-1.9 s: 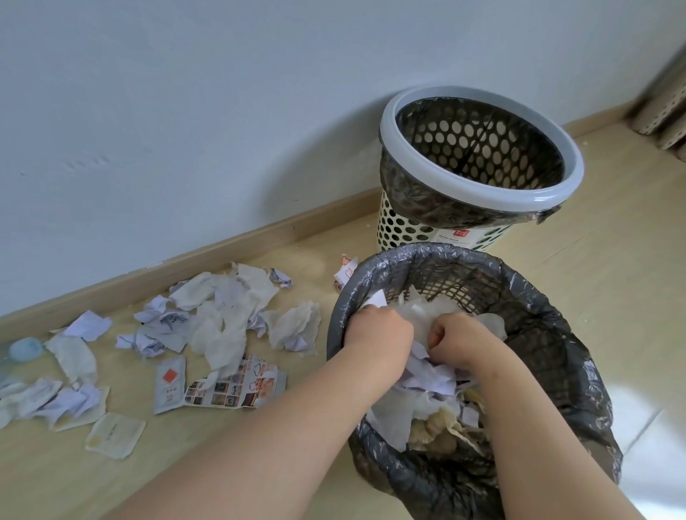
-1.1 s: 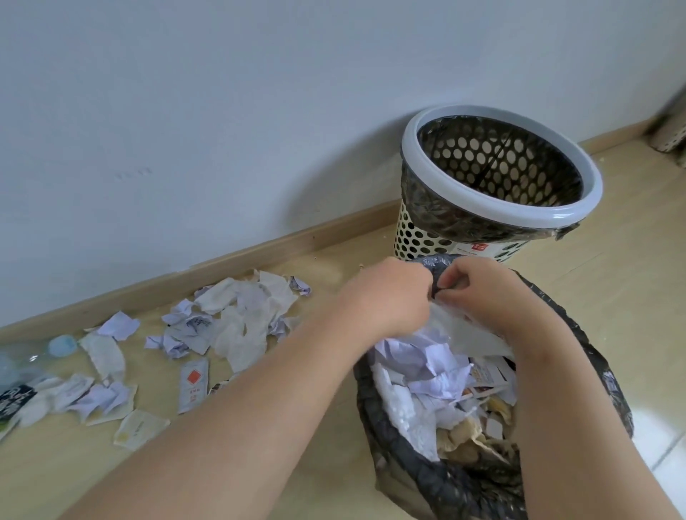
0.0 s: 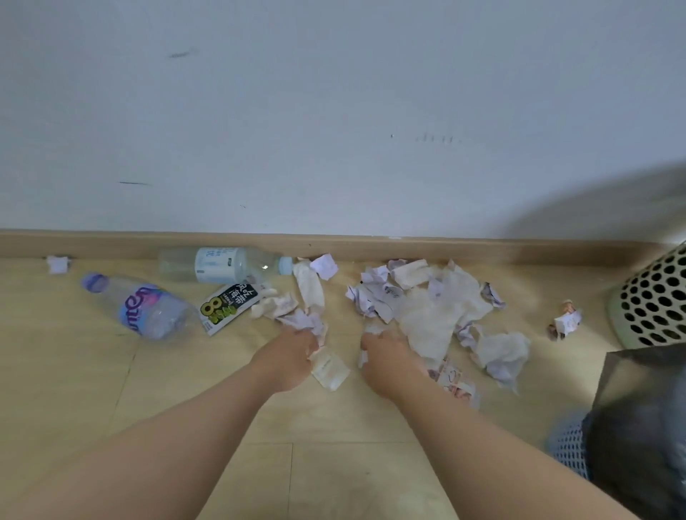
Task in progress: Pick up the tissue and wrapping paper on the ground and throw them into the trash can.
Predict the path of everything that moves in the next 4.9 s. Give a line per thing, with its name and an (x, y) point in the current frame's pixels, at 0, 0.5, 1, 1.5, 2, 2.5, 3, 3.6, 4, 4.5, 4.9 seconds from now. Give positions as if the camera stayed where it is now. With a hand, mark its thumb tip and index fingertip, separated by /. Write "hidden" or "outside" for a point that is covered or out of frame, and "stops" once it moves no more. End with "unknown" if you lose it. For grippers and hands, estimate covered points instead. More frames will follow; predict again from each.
clear stained sachet: (329, 369) (317, 365) (341, 375) (365, 384) (389, 394) stops
crumpled white paper and tissue bunch: (289, 312) (289, 312) (294, 322) (282, 299) (299, 315) (293, 320) (276, 324) (291, 325) (313, 312) (322, 303) (331, 308)
crumpled lavender-white paper bunch: (370, 295) (370, 295) (370, 295) (370, 295) (362, 274) (345, 330) (314, 344) (340, 341) (371, 329) (376, 285) (378, 323)
left hand: (307, 357)/(317, 346) (299, 355)/(302, 317) (301, 336)/(305, 328) (282, 299)/(273, 300) (283, 320)/(301, 301) (283, 323)/(294, 318) (278, 328)/(273, 314) (279, 333)/(291, 322) (308, 316)/(311, 311) (317, 307)/(327, 301) (329, 314)/(338, 309)
right hand: (374, 358)/(365, 345) (329, 376)/(309, 347) (362, 367)/(361, 348) (343, 343)/(341, 314) (345, 306)/(341, 268) (356, 328)/(350, 320) (319, 353)/(303, 324) (345, 341)/(345, 338) (370, 319)/(376, 331) (387, 320)/(370, 293) (374, 322)/(371, 320)

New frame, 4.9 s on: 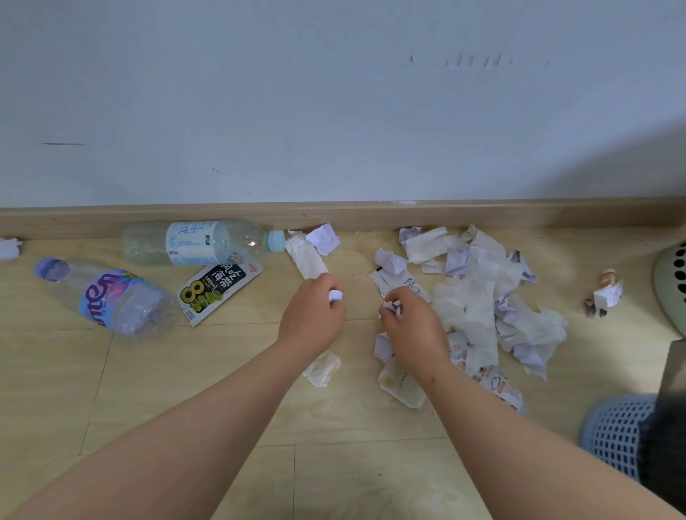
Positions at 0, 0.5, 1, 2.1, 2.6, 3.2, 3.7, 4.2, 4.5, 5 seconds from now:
small crumpled orange and white wrapper: (606, 294) (606, 294) (606, 294) (606, 294) (606, 294) (606, 294) (606, 294) (590, 283) (528, 325) (556, 356)
crumpled white paper and tissue bunch: (334, 295) (466, 230) outside hidden hidden hidden hidden hidden hidden hidden
crumpled lavender-white paper bunch: (392, 309) (563, 264) outside outside outside outside hidden hidden hidden hidden
large white tissue: (459, 307) (459, 307) (459, 307) (459, 307) hidden hidden hidden hidden (463, 321) (435, 311)
left hand: (333, 298)/(343, 291) (447, 236)/(463, 225) outside outside (567, 249)/(598, 253) (528, 292)/(547, 298) (516, 296)/(518, 289) (471, 282)/(478, 277) (465, 321)/(467, 295) (418, 298)/(420, 309)
right hand: (386, 305)/(383, 302) (488, 239)/(496, 257) outside outside (626, 312)/(636, 317) (659, 396)/(662, 393) (585, 327)/(585, 314) (573, 301)/(570, 285) (534, 340)/(518, 330) (575, 364)/(566, 353)

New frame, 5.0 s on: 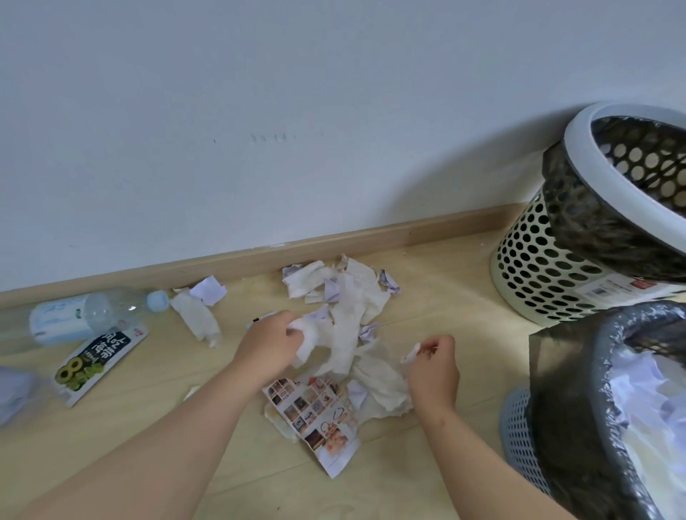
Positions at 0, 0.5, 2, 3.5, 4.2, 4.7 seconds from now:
snack wrapper printed with food pictures: (315, 418) (315, 418) (321, 422) (662, 328) outside outside
large white tissue: (309, 336) (311, 328) (295, 393) (640, 293) outside outside
left hand: (292, 327)/(292, 336) (297, 323)/(314, 311) (297, 405)/(290, 400) (607, 278)/(616, 283) outside (624, 400)/(649, 381)
right hand: (430, 355)/(421, 347) (373, 322)/(370, 318) (346, 426)/(353, 422) outside/(671, 293) outside outside

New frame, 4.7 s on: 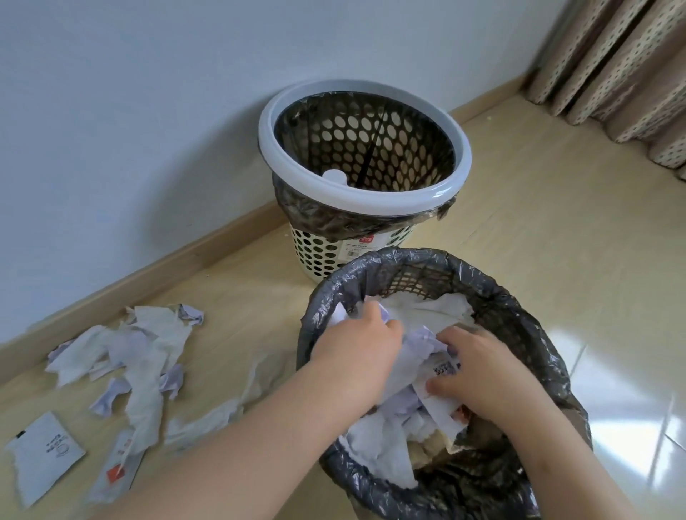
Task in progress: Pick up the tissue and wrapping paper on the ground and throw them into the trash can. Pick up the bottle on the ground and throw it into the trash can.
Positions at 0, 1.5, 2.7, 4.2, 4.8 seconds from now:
plastic bottle with purple cap and label: outside outside outside (251, 54) (381, 148)
clear bottle with light blue cap: outside outside outside (394, 142) (369, 181)
left hand: (353, 353)/(377, 324) outside outside outside (342, 128)/(304, 105)
right hand: (425, 382)/(433, 353) outside outside (464, 36)/(471, 90) (465, 139)/(457, 174)

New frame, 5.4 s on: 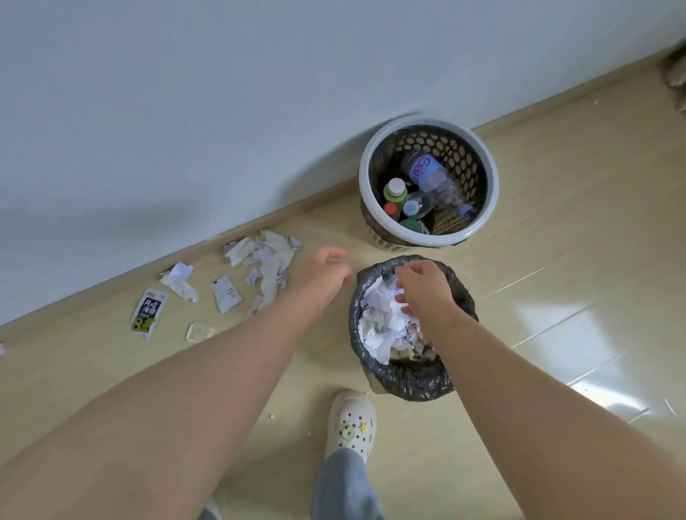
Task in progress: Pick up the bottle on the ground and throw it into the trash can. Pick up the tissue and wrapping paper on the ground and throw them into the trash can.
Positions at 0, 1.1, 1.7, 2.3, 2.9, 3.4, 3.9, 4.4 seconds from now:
thin white tissue piece: hidden outside outside outside outside outside (121, 394) (16, 390)
left hand: (347, 272)/(348, 255) outside outside outside outside outside (123, 397)/(118, 398) (3, 391)/(2, 391)
right hand: (401, 271)/(398, 274) outside outside outside outside outside (129, 397)/(123, 384) (42, 383)/(33, 385)

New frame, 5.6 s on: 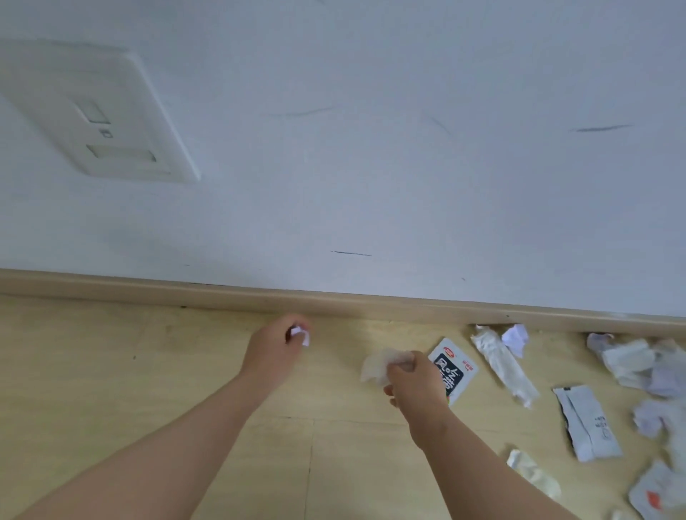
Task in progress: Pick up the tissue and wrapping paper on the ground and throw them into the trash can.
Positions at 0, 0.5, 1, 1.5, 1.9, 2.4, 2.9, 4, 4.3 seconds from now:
small white paper scrap: (300, 336) (583, 331) outside hidden hidden hidden hidden hidden hidden
thin white tissue piece: (384, 366) (611, 354) outside hidden outside hidden hidden hidden hidden
clear stained sachet: (533, 473) (533, 473) (533, 473) hidden hidden hidden hidden (549, 513) (554, 504)
left hand: (298, 331)/(312, 332) (584, 329)/(575, 328) outside outside outside outside outside (552, 503)/(549, 471) (562, 502)/(560, 485)
right hand: (395, 373)/(386, 365) (597, 371)/(597, 353) outside unknown

